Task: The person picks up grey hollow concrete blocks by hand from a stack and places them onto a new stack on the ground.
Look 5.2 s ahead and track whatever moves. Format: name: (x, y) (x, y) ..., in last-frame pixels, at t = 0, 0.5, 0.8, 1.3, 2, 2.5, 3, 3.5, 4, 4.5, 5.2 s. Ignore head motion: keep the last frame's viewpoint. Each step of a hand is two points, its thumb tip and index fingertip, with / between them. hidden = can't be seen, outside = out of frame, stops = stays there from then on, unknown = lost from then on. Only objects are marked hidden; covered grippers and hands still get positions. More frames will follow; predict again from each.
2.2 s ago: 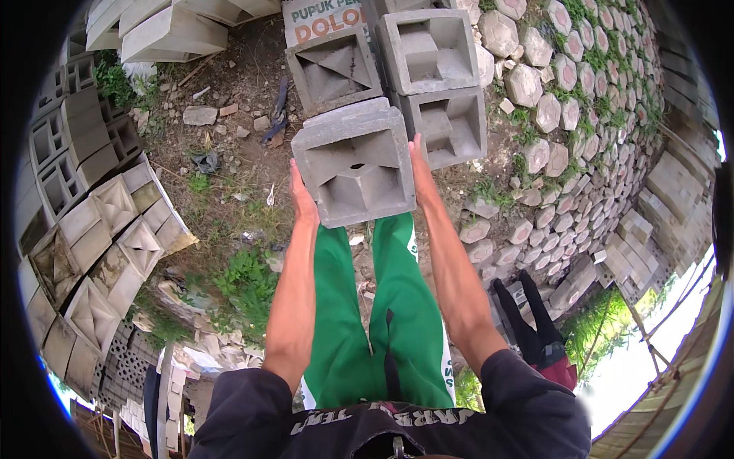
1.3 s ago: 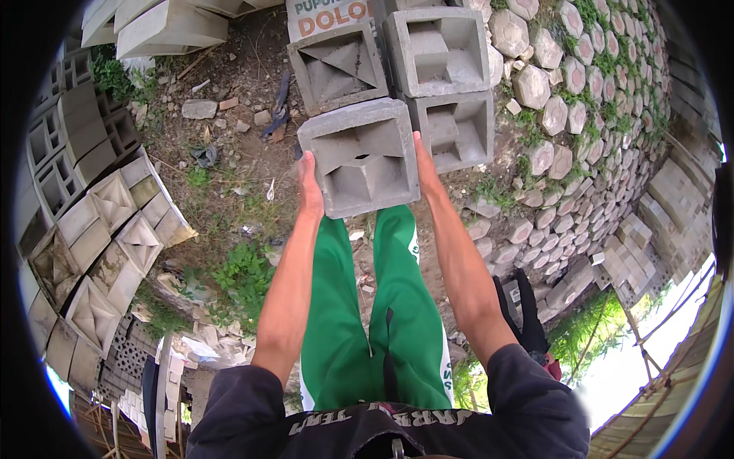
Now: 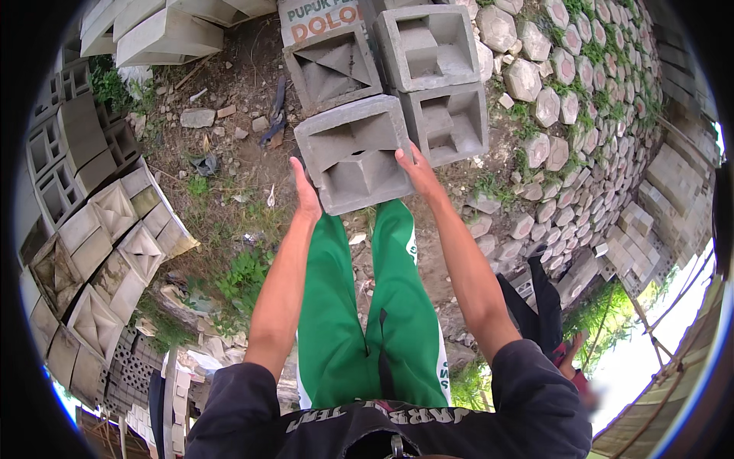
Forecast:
left hand: (296, 158)/(325, 148) (303, 158)/(329, 147) (301, 157)/(326, 148) (444, 153)/(424, 123) (418, 146)/(407, 137) (416, 148)/(403, 141) (455, 202)/(446, 197) (456, 270)/(437, 271) (475, 307)/(447, 320) (547, 290)/(533, 300) (603, 284)/(595, 288)
right hand: (401, 148)/(403, 135) (399, 153)/(400, 136) (396, 150)/(400, 132) (470, 124)/(494, 104) (464, 133)/(460, 111) (463, 132)/(459, 110) (481, 179)/(481, 167) (482, 248)/(478, 257) (522, 289)/(504, 294) (574, 293)/(558, 295) (616, 286)/(612, 281)

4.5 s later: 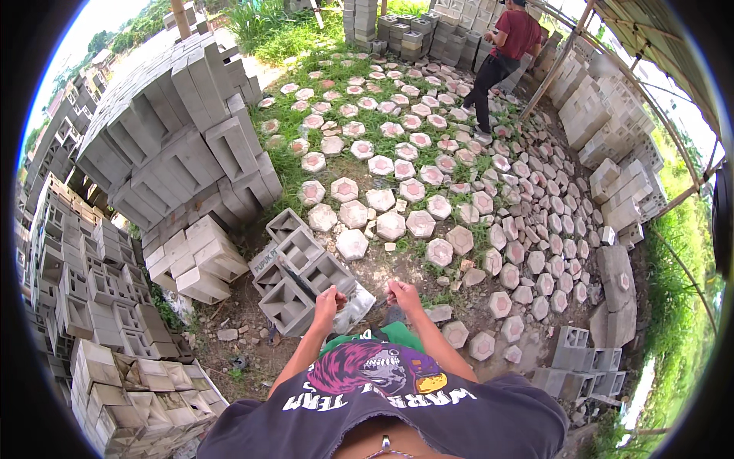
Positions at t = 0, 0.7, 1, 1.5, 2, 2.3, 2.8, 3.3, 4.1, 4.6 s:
left hand: (334, 286)/(341, 297) (391, 258)/(386, 265) (383, 242)/(382, 251) (352, 194)/(355, 195) (347, 151)/(345, 158) (336, 115)/(344, 121) (331, 86)/(340, 90) (311, 66)/(316, 70) (298, 55)/(303, 58) (301, 38)/(305, 40)
right hand: (391, 281)/(389, 292) (435, 248)/(432, 250) (425, 235)/(421, 235) (388, 184)/(384, 186) (370, 143)/(368, 145) (364, 112)/(362, 115) (355, 84)/(354, 88) (327, 65)/(327, 70) (317, 53)/(317, 57) (317, 38)/(316, 41)

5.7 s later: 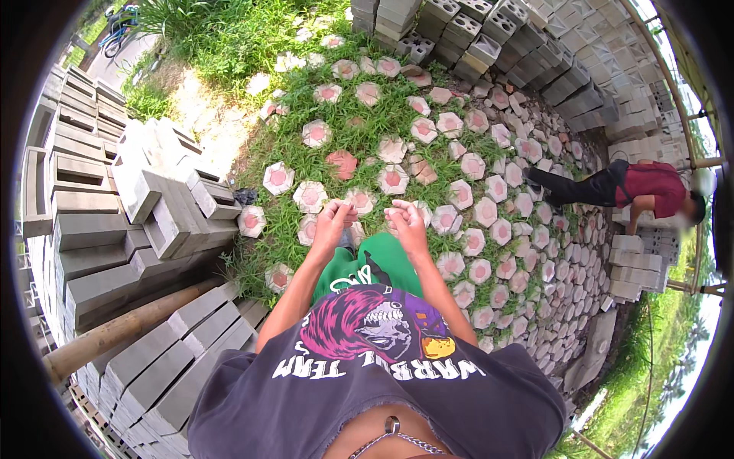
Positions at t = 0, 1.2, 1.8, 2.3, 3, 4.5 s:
left hand: (348, 203)/(353, 209) (470, 85)/(467, 93) (511, 41)/(509, 47) (531, 55)/(527, 60) (573, 79)/(571, 82) (579, 71)/(571, 71)
right hand: (392, 212)/(394, 203) (486, 117)/(485, 119) (527, 73)/(524, 77) (545, 80)/(542, 83) (584, 109)/(581, 110) (594, 87)/(591, 89)

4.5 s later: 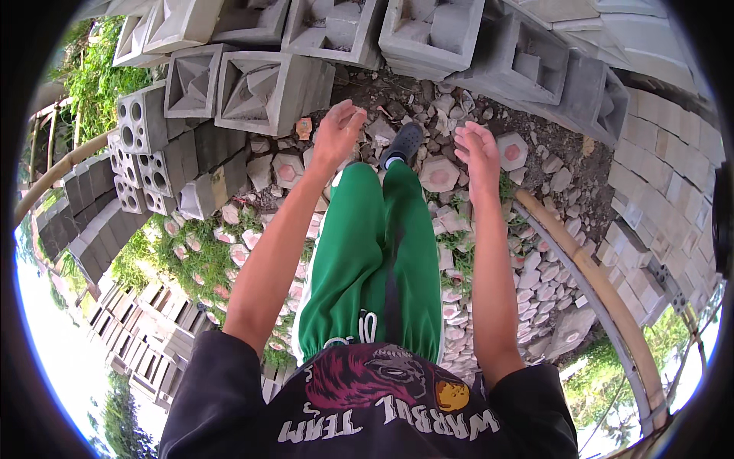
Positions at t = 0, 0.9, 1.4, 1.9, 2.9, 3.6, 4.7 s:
light grey hollow concrete block: (432, 23) (440, 21) (435, 64) (429, 204) (257, 365) (200, 383) (186, 371)
left hand: (365, 112)/(351, 104) (407, 28)/(393, 34) (400, 78)/(384, 77) (362, 181)/(383, 189) (253, 360)/(255, 338) (226, 390)/(219, 373) (207, 379)/(203, 366)
right hand: (467, 131)/(467, 125) (450, 47)/(467, 45) (456, 111)/(466, 91) (460, 240)/(470, 209) (233, 317)/(254, 298) (170, 355)/(182, 343) (166, 352)/(175, 346)

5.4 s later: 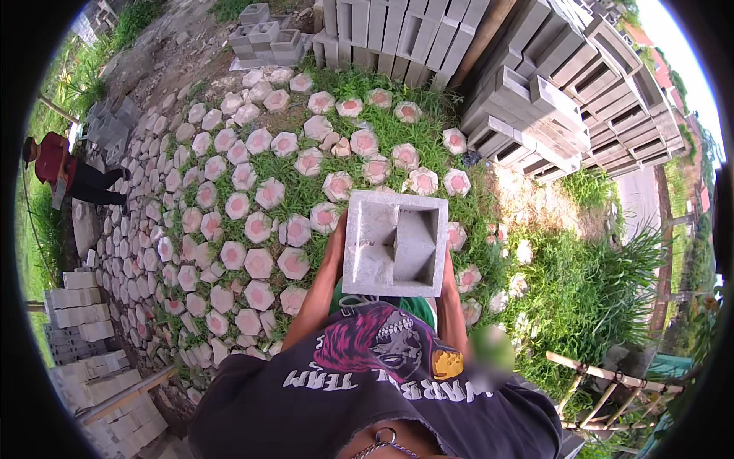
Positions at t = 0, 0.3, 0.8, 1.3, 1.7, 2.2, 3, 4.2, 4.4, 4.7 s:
light grey hollow concrete block: (395, 244) (391, 204) (370, 122) (344, 78) (317, 46) (286, 38) (245, 38) (202, 23) (201, 18) (208, 17)
right hand: (448, 239)/(425, 234) (439, 184)/(416, 188) (408, 97)/(393, 111) (378, 56)/(367, 70) (341, 22)/(332, 38) (304, 15)/(298, 33) (266, 21)/(264, 37) (218, 7)/(213, 21) (219, 3)/(215, 17) (224, 1)/(224, 14)

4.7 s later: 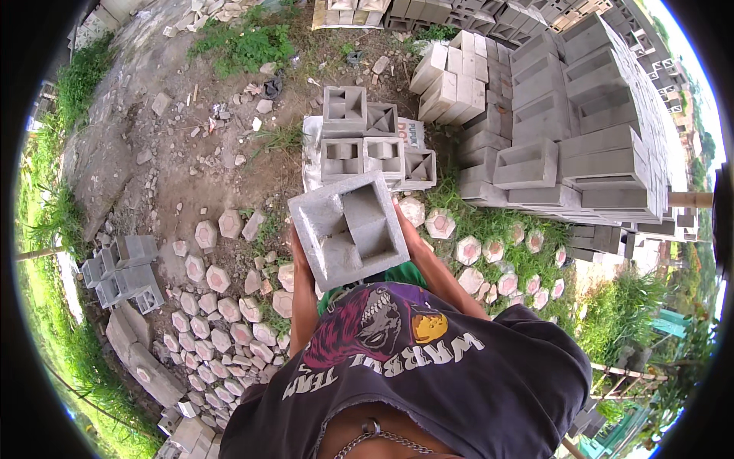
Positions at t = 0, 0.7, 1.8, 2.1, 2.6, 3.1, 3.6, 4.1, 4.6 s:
light grey hollow concrete block: (349, 231) (354, 171) (385, 151) stops
right hand: (394, 201)/(379, 211) (399, 162)/(389, 179) (403, 158)/(412, 170) (402, 158)/(410, 168) (399, 153)/(405, 162) stops

